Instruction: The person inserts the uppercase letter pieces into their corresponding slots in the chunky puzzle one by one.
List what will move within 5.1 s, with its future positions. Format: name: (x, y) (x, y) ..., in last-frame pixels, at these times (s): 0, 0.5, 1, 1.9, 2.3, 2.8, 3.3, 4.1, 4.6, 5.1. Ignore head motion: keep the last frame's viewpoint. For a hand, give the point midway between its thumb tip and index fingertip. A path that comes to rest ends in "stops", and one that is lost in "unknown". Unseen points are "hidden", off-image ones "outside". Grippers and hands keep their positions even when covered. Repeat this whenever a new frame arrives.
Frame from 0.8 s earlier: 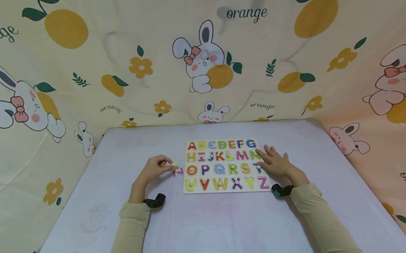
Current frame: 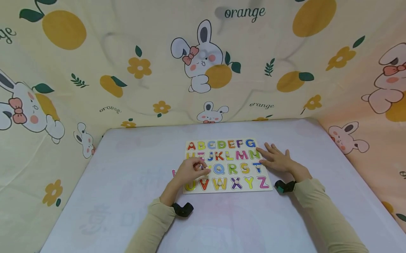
yellow letter Y piece: (204, 167) (219, 170) (237, 177) (248, 182) stops
pink letter Z piece: (175, 173) (175, 173) (175, 173) (175, 173) (175, 173) (175, 173) (175, 173) (178, 169) (203, 167) (232, 174)
left hand: (212, 170) (227, 173) (245, 180) (255, 183) (253, 181) (227, 169) (192, 169) (182, 170) (209, 169) (241, 177)

